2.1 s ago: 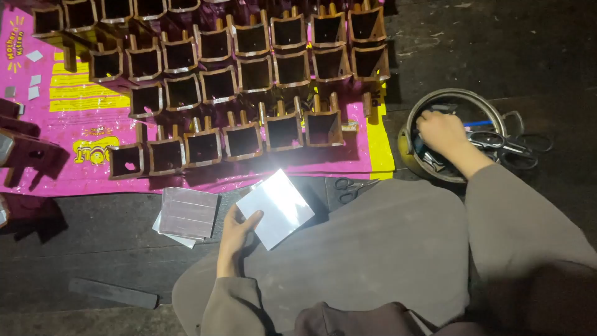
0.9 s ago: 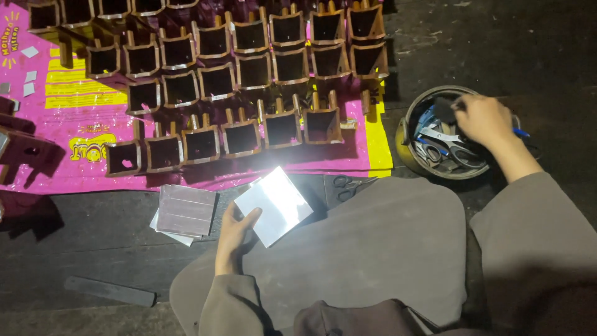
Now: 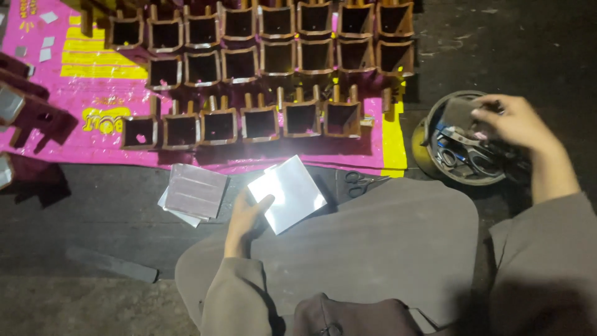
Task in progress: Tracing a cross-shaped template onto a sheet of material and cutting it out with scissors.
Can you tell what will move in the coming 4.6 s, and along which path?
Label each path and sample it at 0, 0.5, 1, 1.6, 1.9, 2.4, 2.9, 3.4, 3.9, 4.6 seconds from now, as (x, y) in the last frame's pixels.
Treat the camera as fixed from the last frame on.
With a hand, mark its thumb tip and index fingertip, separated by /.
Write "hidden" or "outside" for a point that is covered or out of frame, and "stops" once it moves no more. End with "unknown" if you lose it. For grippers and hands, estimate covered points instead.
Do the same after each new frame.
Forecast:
square shiny metal sheet: (286, 194) (286, 196) (284, 195) (289, 196) (288, 195) (277, 202) (278, 202) (285, 198) (287, 190) (293, 196)
blue pen: (417, 166) (349, 177) (340, 176) (493, 153) (574, 141) (526, 149) (539, 137) hidden hidden (347, 173)
small gray square template: (460, 114) (283, 193) (271, 188) (336, 141) (486, 113) (485, 118) (485, 118) (467, 150) (298, 182) (286, 190)
left hand: (269, 200)/(260, 186) (280, 197)/(267, 188) (279, 199)/(267, 192) (282, 196)/(266, 185) (271, 200)/(265, 184) (262, 205)/(257, 191) (263, 205)/(259, 189) (270, 202)/(264, 188) (284, 193)/(269, 183) (283, 197)/(270, 188)
right hand: (480, 116)/(476, 104) (306, 186)/(288, 177) (299, 206)/(291, 179) (357, 174)/(357, 135) (486, 138)/(514, 116) (474, 159)/(475, 157) (479, 164)/(475, 158) (473, 153)/(472, 146) (308, 186)/(297, 172) (308, 206)/(301, 180)

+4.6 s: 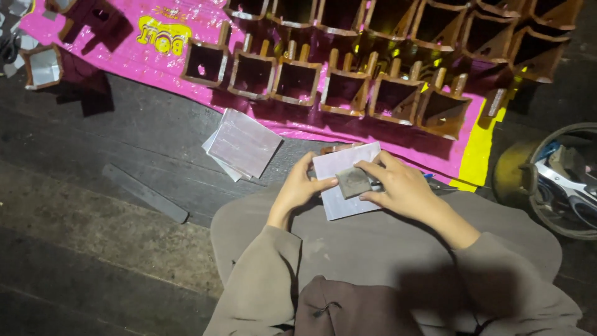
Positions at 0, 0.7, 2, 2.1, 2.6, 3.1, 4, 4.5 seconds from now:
square shiny metal sheet: (347, 182) (356, 180) (357, 181) (358, 180) (359, 180) (360, 177) (360, 176) (362, 171)
blue pen: (422, 176) outside outside outside outside outside outside (574, 210)
small gray square template: (353, 182) (567, 167) (573, 192) (581, 193) hidden hidden hidden hidden
small brown square template: hidden hidden hidden hidden hidden hidden outside (565, 174)
left hand: (337, 181)/(323, 165) (329, 183)/(323, 158) (332, 180)/(329, 154) (333, 180)/(329, 156) (333, 180)/(329, 153) (333, 176)/(327, 152) (331, 174)/(326, 154) (334, 170)/(326, 148)
right hand: (364, 200)/(361, 167) (583, 186)/(587, 178) (579, 204)/(567, 189) (591, 202)/(577, 183) (570, 217)/(569, 219) (557, 186)/(567, 181) outside (551, 179)/(550, 153)

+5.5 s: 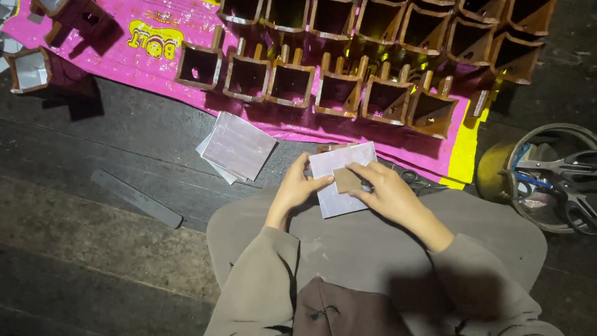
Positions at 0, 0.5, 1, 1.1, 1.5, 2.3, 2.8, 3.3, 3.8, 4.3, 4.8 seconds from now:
square shiny metal sheet: (343, 180) (347, 188) (374, 266) (374, 266) (374, 266) (374, 266) (374, 266) (374, 266) (374, 266) (374, 266) (380, 202)
blue pen: hidden hidden (471, 207) (532, 251) (556, 306) (559, 329) (576, 322) outside (394, 268) (421, 209) (449, 151)
small brown square template: (347, 180) (388, 174) (404, 189) (418, 205) stops
left hand: (331, 179)/(317, 165) (331, 179)/(317, 164) (292, 217)/(271, 202) (250, 272)/(228, 262) (229, 323)/(224, 326) outside (218, 298)/(199, 291) (203, 300)/(202, 305) (213, 289)/(213, 288) (211, 274)/(217, 271) (349, 172)/(328, 158)
right hand: (352, 194)/(350, 167) (388, 190)/(393, 152) (414, 182)/(432, 168) (466, 197)/(485, 186) (545, 299)/(545, 297) (534, 327)/(528, 319) outside/(460, 328) (591, 300)/outside (350, 267)/(346, 259) (385, 236)/(373, 219) (500, 129)/(457, 142)

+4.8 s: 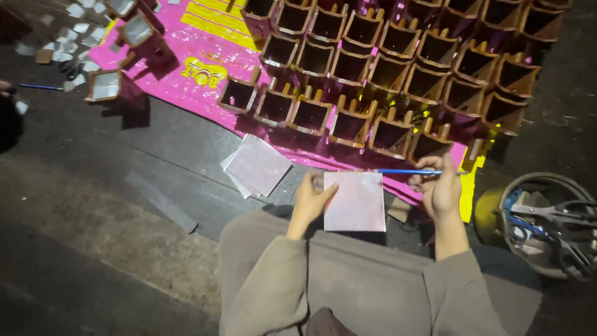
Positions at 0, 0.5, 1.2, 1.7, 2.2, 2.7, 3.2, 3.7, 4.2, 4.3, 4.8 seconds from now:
square shiny metal sheet: (354, 202) (348, 201) (348, 204) (346, 206) (344, 209) (341, 213) stops
blue pen: (415, 172) (404, 182) (391, 210) (389, 213) (387, 212) (409, 193) (366, 216) (364, 213) (373, 208) (377, 210) (369, 216)
left hand: (335, 186)/(320, 175) (331, 205)/(323, 197) (330, 208)/(324, 198) (328, 210)/(323, 199) (327, 212)/(322, 201) stops
right hand: (452, 155)/(422, 165) (388, 172)/(376, 162) (367, 195)/(369, 195) (366, 194)/(364, 193) (364, 197)/(364, 197) (377, 185)/(377, 181) (341, 206)/(342, 202) (340, 203)/(343, 204) (346, 201)/(348, 205) (354, 203)/(354, 205) (349, 207)/(350, 209)

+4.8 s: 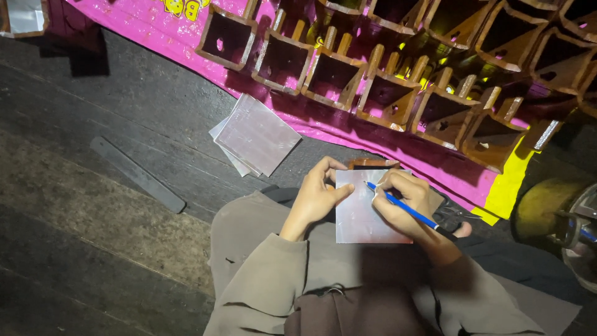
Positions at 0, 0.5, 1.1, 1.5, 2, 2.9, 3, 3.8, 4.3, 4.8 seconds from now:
square shiny metal sheet: (373, 206) (373, 207) (373, 203) (439, 171) (370, 209) (365, 208) stops
blue pen: (407, 208) (407, 211) (435, 220) (543, 213) (442, 196) (446, 188) (453, 185) (415, 215) (419, 210) (419, 199)
brown wooden box with peg: (371, 164) (371, 164) (371, 164) (363, 183) (362, 167) stops
left hand: (350, 188)/(344, 172) (348, 189)/(343, 172) (352, 183)/(352, 152) (358, 172)/(352, 161) (323, 174)/(328, 172) (338, 187)/(333, 173) stops
right hand: (379, 190)/(382, 195) (379, 193)/(382, 200) (413, 214)/(414, 213) (500, 183)/(498, 170) (401, 173)/(401, 170) (431, 152)/(412, 145) (441, 154)/(425, 146) (384, 182)/(389, 185) (385, 185)/(391, 188) (387, 182)/(389, 173)

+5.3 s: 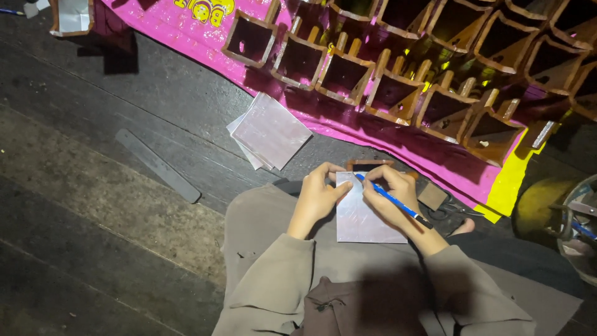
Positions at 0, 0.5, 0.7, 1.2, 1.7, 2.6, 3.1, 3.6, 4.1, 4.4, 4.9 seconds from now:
square shiny metal sheet: (370, 207) (370, 207) (370, 208) (375, 171) (425, 143) (374, 203) stops
blue pen: (393, 200) (390, 197) (390, 196) (448, 209) (507, 186) (442, 192) (439, 192) (452, 191) (430, 202) (433, 208) (435, 202)
brown wooden box with peg: (369, 166) (369, 166) (369, 166) (369, 175) (369, 183) (374, 166) stops
left hand: (350, 188)/(344, 175) (348, 188)/(342, 175) (348, 188)/(342, 175) (338, 164)/(329, 153) (359, 172)/(347, 158) (352, 186)/(348, 169) (352, 187)/(346, 171) stops
right hand: (365, 182)/(368, 184) (363, 184)/(368, 187) (363, 182)/(366, 184) (406, 193)/(403, 184) (476, 148)/(477, 152) (408, 183)/(408, 180) (405, 181)/(404, 180) (436, 164)/(423, 162) (405, 181)/(405, 172) (407, 186)/(407, 182) (406, 185)/(407, 186)

